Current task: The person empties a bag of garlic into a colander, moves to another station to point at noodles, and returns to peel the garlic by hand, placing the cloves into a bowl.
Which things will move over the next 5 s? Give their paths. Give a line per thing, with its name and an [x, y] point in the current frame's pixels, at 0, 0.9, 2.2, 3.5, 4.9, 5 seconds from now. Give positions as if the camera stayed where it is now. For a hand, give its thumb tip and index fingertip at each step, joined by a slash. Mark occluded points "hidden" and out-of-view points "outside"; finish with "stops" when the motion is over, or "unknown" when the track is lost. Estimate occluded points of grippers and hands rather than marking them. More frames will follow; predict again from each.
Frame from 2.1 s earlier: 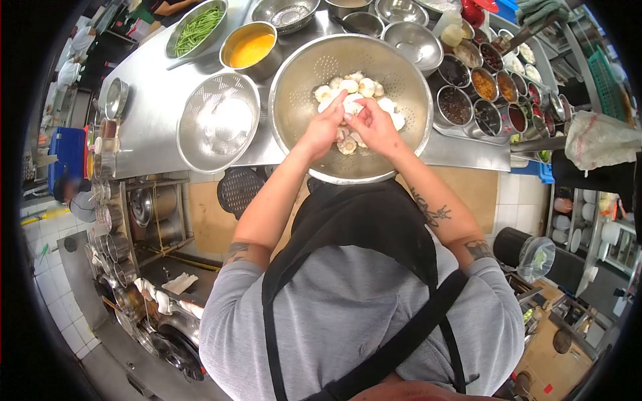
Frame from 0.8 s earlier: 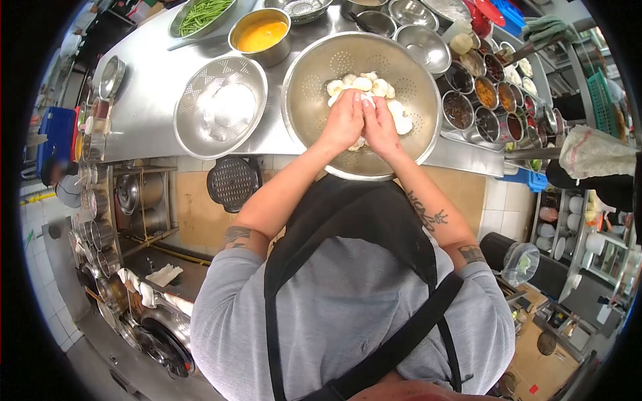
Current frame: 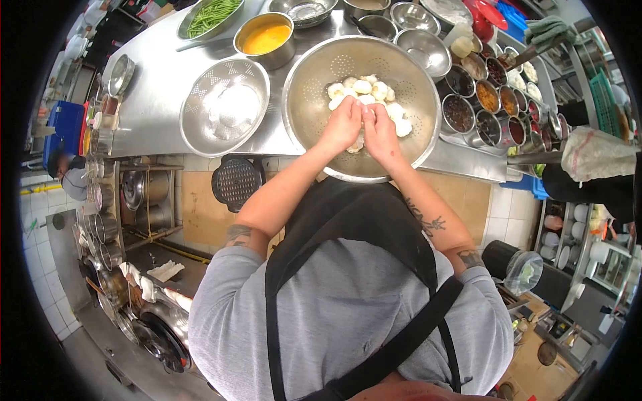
white garlic bulb: [363, 103] [362, 110] [363, 109] [378, 116] [371, 115] [372, 116]
left hand: [360, 104]/[359, 108] [356, 102]/[358, 111] [361, 111]/[364, 109] [211, 92]/[224, 91] [366, 115]/[368, 112] [369, 114]/[369, 113]
right hand: [365, 108]/[366, 109] [363, 120]/[363, 101] [366, 115]/[366, 102] [380, 116]/[373, 104] [370, 123]/[367, 111] [370, 120]/[367, 112]

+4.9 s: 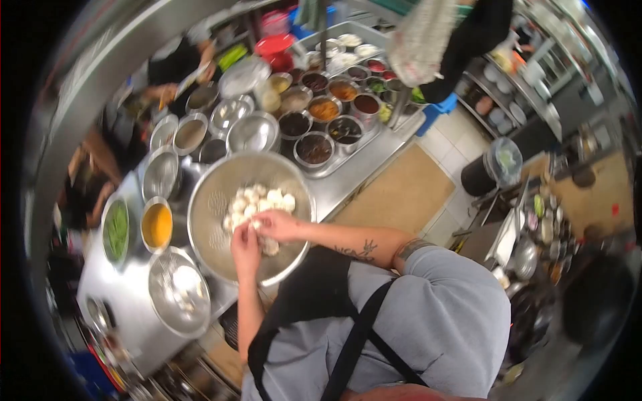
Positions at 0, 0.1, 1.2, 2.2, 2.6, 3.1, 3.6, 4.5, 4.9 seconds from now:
white garlic bulb: [255, 225] [255, 224] [247, 230] [252, 233] [252, 234] [256, 236] [247, 237] [245, 243] [239, 237]
left hand: [251, 228]/[252, 224] [251, 226]/[253, 224] [237, 220]/[249, 216] [245, 233]/[252, 228] [248, 234]/[249, 235] [254, 234]/[254, 238] [232, 234]/[243, 233] [252, 237]/[248, 237] [245, 237]/[246, 232]
right hand: [257, 231]/[250, 224] [257, 229]/[251, 225] [252, 241]/[253, 234] [254, 235]/[252, 233] [253, 233]/[253, 238] [255, 237]/[260, 243] [255, 231]/[251, 232] [267, 200]/[263, 204] [227, 210]/[226, 209]

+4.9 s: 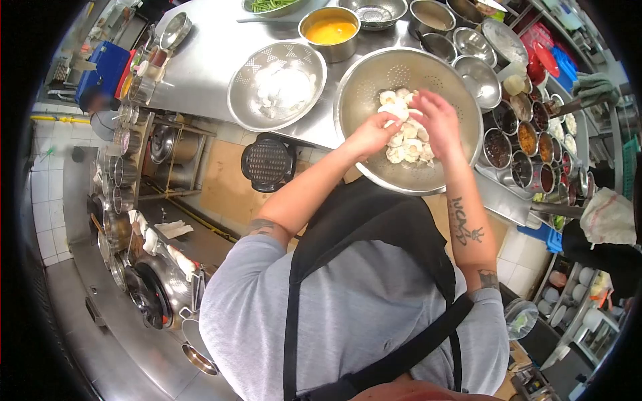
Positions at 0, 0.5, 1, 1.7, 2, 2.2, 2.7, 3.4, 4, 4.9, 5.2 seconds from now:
white garlic bulb: [394, 119] [408, 134] [405, 137] [407, 136] [409, 133] [413, 132] [403, 130] [409, 129] [414, 135] stops
left hand: [401, 125]/[402, 123] [406, 131]/[411, 129] [406, 138]/[409, 135] [404, 132]/[410, 129] [403, 125]/[409, 127] [406, 124]/[410, 127] [398, 115]/[407, 124] [405, 134]/[403, 127] [409, 142]/[414, 134] [408, 141]/[410, 142] [410, 143]/[411, 145]
right hand: [424, 97]/[418, 92] [414, 135]/[407, 132] [411, 141]/[407, 137] [419, 139]/[405, 133] [427, 128]/[415, 129] [425, 123]/[414, 132] [413, 127]/[403, 128] [409, 130]/[410, 125] [418, 134]/[419, 136] [409, 139]/[409, 136] [412, 138]/[411, 137]

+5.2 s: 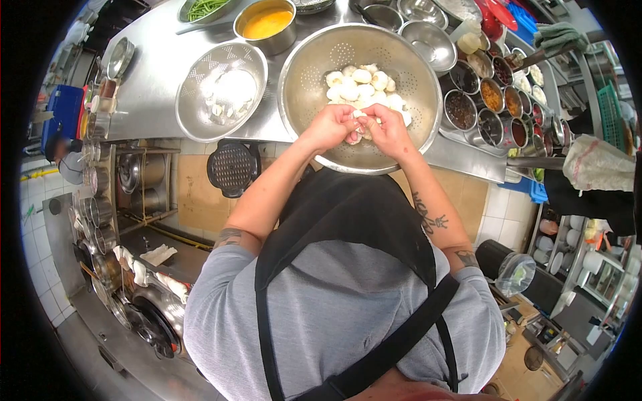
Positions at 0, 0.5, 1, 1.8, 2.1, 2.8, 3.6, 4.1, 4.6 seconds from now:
white garlic bulb: [361, 115] [368, 118] [381, 121] hidden hidden hidden hidden hidden hidden
left hand: [363, 122]/[364, 123] [361, 123]/[362, 126] [363, 127]/[366, 129] [345, 142]/[349, 126] [346, 117]/[344, 91] [360, 114]/[360, 91] [361, 100]/[359, 94] [358, 95]/[359, 87] [347, 86]/[356, 88]
right hand: [363, 117]/[363, 115] [358, 119]/[362, 117] [379, 110]/[375, 115] [301, 29]/[282, 49] [369, 45]/[345, 52] [361, 104]/[366, 99] [361, 110]/[364, 118] [359, 102]/[364, 107] [360, 109]/[364, 110]

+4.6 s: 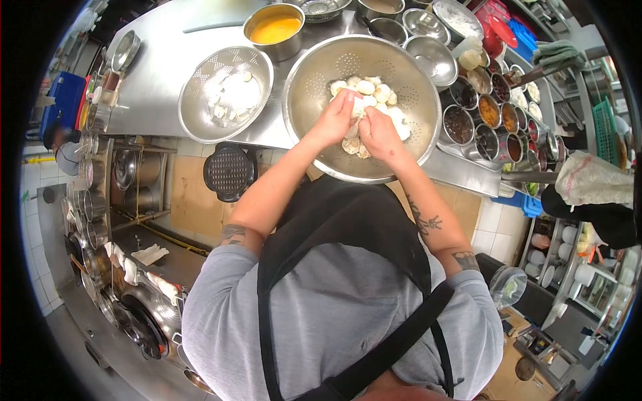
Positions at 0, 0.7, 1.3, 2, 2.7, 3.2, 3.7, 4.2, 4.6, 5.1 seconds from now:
left hand: [351, 96]/[360, 99] [355, 99]/[368, 103] [363, 107]/[356, 101] [351, 90]/[362, 101] [367, 106]/[363, 109] [362, 96]/[369, 102] [351, 91]/[368, 100] [361, 101]/[366, 100] [352, 99]/[357, 95] [362, 103]/[368, 103]
right hand: [363, 120]/[366, 121] [381, 113]/[384, 118] [371, 105]/[363, 115] [365, 111]/[360, 110] [372, 105]/[364, 112] [375, 98]/[363, 109] [370, 101]/[364, 107] [375, 104]/[382, 102] [361, 115]/[369, 111] [367, 108]/[368, 107]

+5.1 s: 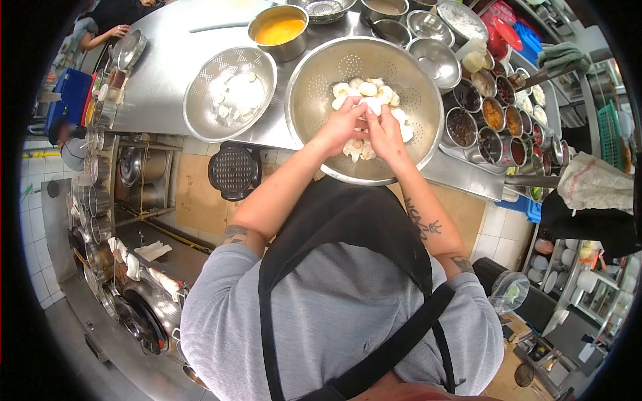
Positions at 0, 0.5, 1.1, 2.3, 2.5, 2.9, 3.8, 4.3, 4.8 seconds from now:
white garlic bulb: [369, 106] [369, 107] [366, 109] [363, 111] [364, 111] [363, 114] [364, 112] [361, 118] [367, 114]
left hand: [364, 105]/[370, 104] [362, 99]/[366, 100] [355, 100]/[366, 112] [354, 97]/[366, 100] [355, 98]/[372, 102] [357, 103]/[367, 106] [368, 121]/[369, 110] [362, 107]/[367, 110] [361, 108]/[368, 105]
right hand: [369, 109]/[370, 108] [365, 115]/[367, 118] [365, 106]/[367, 115] [354, 117]/[364, 120] [353, 118]/[362, 123] [362, 115]/[366, 124] [380, 108]/[381, 107] [369, 117]/[368, 115] [378, 114]/[387, 104]

